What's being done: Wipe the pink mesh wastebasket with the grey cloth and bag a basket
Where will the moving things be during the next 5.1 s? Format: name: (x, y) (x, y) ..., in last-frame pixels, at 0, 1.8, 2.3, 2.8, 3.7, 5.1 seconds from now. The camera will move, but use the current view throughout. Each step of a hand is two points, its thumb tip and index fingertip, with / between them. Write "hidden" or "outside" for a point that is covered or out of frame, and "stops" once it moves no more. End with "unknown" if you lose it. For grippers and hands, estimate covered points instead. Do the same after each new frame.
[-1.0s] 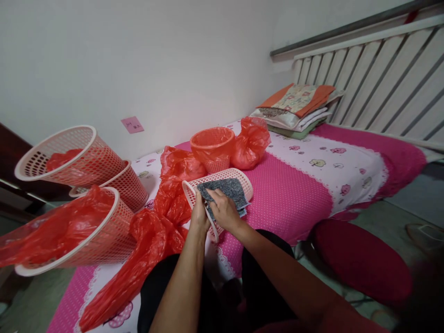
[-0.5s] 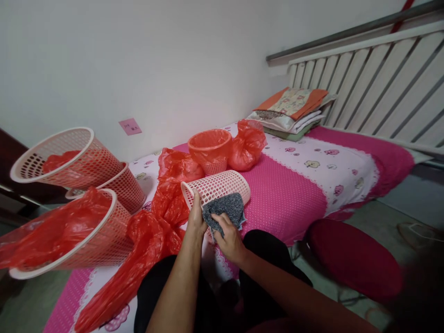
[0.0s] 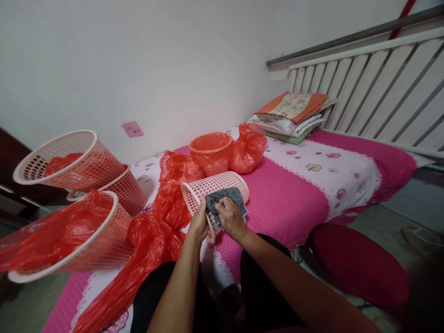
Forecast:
pink mesh wastebasket: (214, 196) (205, 202) (205, 201) (203, 200) hidden (214, 201)
grey cloth: (226, 203) (204, 196) (209, 216) (215, 208) (224, 192) (218, 214)
left hand: (206, 192)/(219, 196) (188, 196)/(196, 192) (180, 195)/(194, 199) (195, 197)/(205, 203) unknown
right hand: (221, 208)/(212, 207) (196, 197)/(187, 194) (206, 226)/(196, 217) (211, 222)/(203, 208) (225, 189)/(220, 183) (213, 229)/(203, 216)

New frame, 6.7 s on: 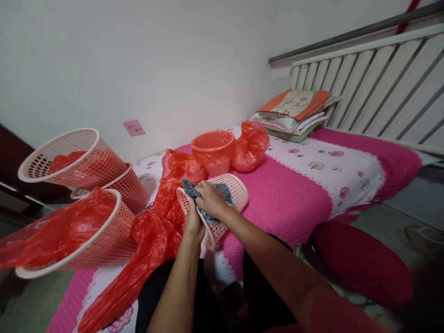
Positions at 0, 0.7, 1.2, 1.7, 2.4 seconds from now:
grey cloth: (208, 197) (217, 215) (223, 200) (239, 190) (209, 202)
right hand: (199, 196)/(194, 197) (214, 227)/(205, 214) (223, 208)/(213, 198) (243, 193)/(237, 184) (200, 208)/(191, 203)

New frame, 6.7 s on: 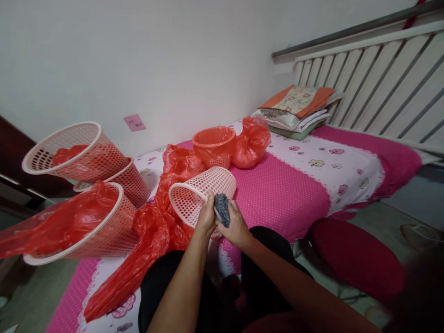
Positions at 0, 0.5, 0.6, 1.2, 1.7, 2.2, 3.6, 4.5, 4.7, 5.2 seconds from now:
pink mesh wastebasket: (202, 195) (218, 192) (219, 191) (223, 199) (229, 197) (229, 195) (228, 192) (228, 198) stops
grey cloth: (222, 209) (256, 201) (260, 202) (272, 194) (240, 140) (214, 164) (218, 139) (219, 165) (214, 167) (239, 169)
left hand: (212, 188)/(223, 197) (190, 192)/(185, 187) (187, 192)/(177, 186) (193, 188)/(194, 188) (205, 179)/(204, 177) (203, 177)/(201, 174) (207, 170)/(207, 170) (207, 178)/(209, 175) (206, 179)/(209, 174) (203, 178)/(204, 174)
right hand: (220, 220)/(219, 204) (248, 195)/(250, 191) (252, 193)/(254, 190) (273, 189)/(271, 191) (240, 163)/(231, 150) (204, 183)/(201, 159) (224, 160)/(212, 147) (206, 168)/(206, 170) (212, 168)/(215, 164) (238, 172)/(243, 167)

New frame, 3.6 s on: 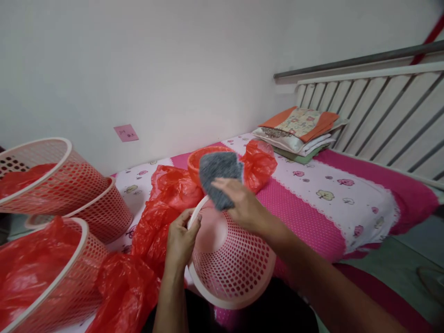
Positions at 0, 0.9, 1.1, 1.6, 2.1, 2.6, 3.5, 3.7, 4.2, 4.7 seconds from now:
pink mesh wastebasket: (230, 250) (229, 260) (229, 261) (226, 257) (228, 264) (223, 270) (218, 267) (214, 263) (210, 245) (216, 228)
grey cloth: (220, 177) (218, 205) (213, 207) (242, 207) (258, 227) (226, 215) (213, 213) (225, 211) (245, 245) (231, 268)
left hand: (203, 215)/(203, 211) (203, 226)/(206, 219) (202, 227)/(205, 217) (197, 224)/(199, 216) (203, 229)/(200, 229) (200, 233)/(198, 236) (193, 227)/(184, 237) (188, 226)/(177, 236) (178, 221)/(166, 233) (187, 217)/(179, 233)
right hand: (226, 204)/(212, 187) (202, 208)/(202, 211) (210, 208)/(213, 203) (241, 211)/(247, 205) (254, 225)/(260, 218) (223, 216)/(224, 215) (203, 213)/(206, 214) (214, 210)/(221, 208) (241, 223)/(245, 222) (235, 249)/(229, 247)

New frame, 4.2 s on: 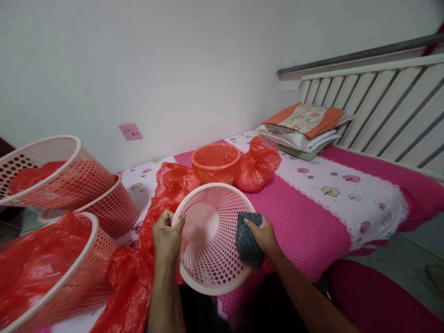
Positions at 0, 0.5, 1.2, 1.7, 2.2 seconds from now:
pink mesh wastebasket: (215, 238) (220, 221) (221, 227) (230, 239) (228, 231)
grey cloth: (249, 239) (235, 261) (250, 277) (257, 259) (211, 228)
left hand: (183, 214)/(173, 226) (192, 211)/(184, 225) (192, 213)/(190, 204) (203, 212)/(203, 200) (200, 209)/(200, 197)
right hand: (245, 217)/(249, 217) (240, 243)/(233, 240) (254, 256)/(253, 257) (250, 222)/(246, 225) (209, 209)/(213, 208)

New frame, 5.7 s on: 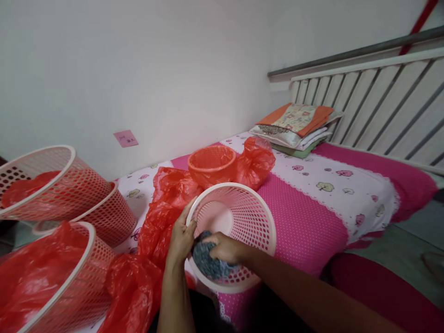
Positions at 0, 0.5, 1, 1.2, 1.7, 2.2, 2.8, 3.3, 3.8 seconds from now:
grey cloth: (210, 256) (222, 219) (218, 240) (216, 247) (256, 254) (258, 261) (228, 256) (208, 229) (203, 222)
left hand: (198, 217)/(196, 199) (201, 221)/(201, 199) (201, 221)/(203, 199) (201, 222)/(202, 199) (203, 220)/(204, 200) (205, 219)/(197, 198) (199, 228)/(197, 201) (198, 218)/(196, 202) (195, 215)/(193, 202)
right hand: (213, 259)/(204, 257) (231, 223)/(223, 223) unknown

